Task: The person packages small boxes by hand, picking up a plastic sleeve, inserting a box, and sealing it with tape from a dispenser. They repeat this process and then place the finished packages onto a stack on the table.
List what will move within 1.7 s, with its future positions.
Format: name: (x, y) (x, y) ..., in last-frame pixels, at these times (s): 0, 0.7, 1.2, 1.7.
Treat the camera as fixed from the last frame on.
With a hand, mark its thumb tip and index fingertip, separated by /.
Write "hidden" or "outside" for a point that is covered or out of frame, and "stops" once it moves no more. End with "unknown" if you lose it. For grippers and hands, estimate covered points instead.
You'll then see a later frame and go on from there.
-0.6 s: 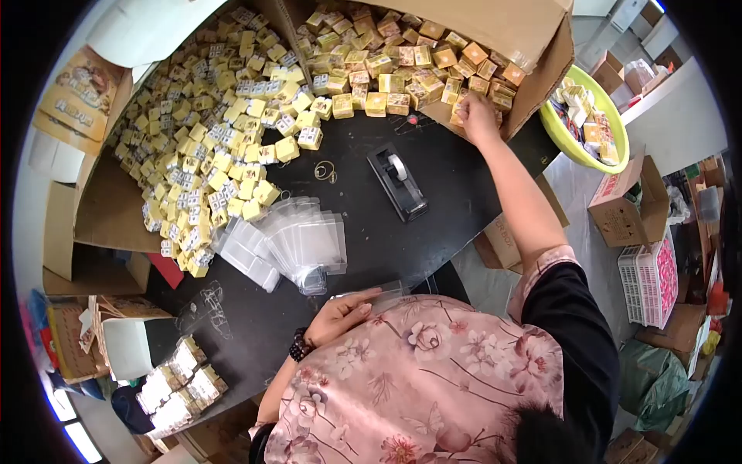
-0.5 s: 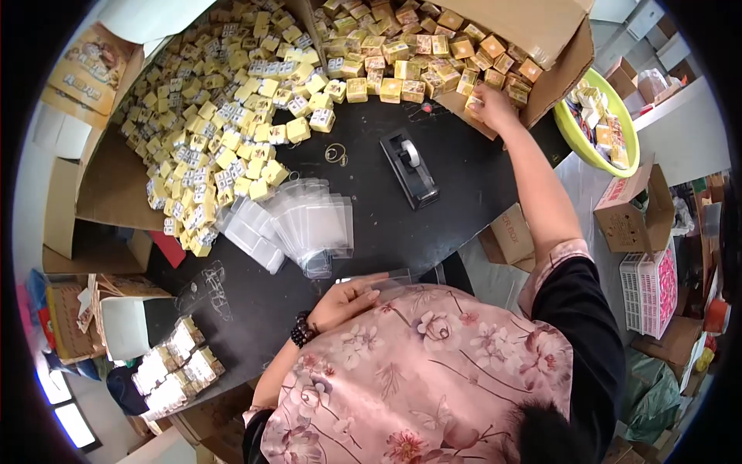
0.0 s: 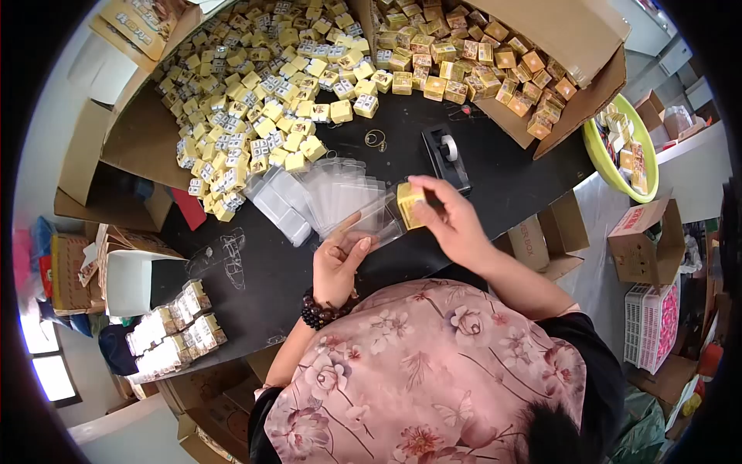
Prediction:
small yellow-orange box: (410, 205) (370, 228) (356, 225) (367, 212)
clear plastic sleeve: (374, 224) (340, 241) (329, 239) (366, 208)
left hand: (367, 242)/(361, 217) (342, 259)/(334, 232) (337, 259)/(327, 237) (342, 288)/(348, 271)
right hand: (417, 207)/(413, 182) (377, 234)/(369, 203) (365, 233)/(359, 200) (372, 222)/(390, 182)

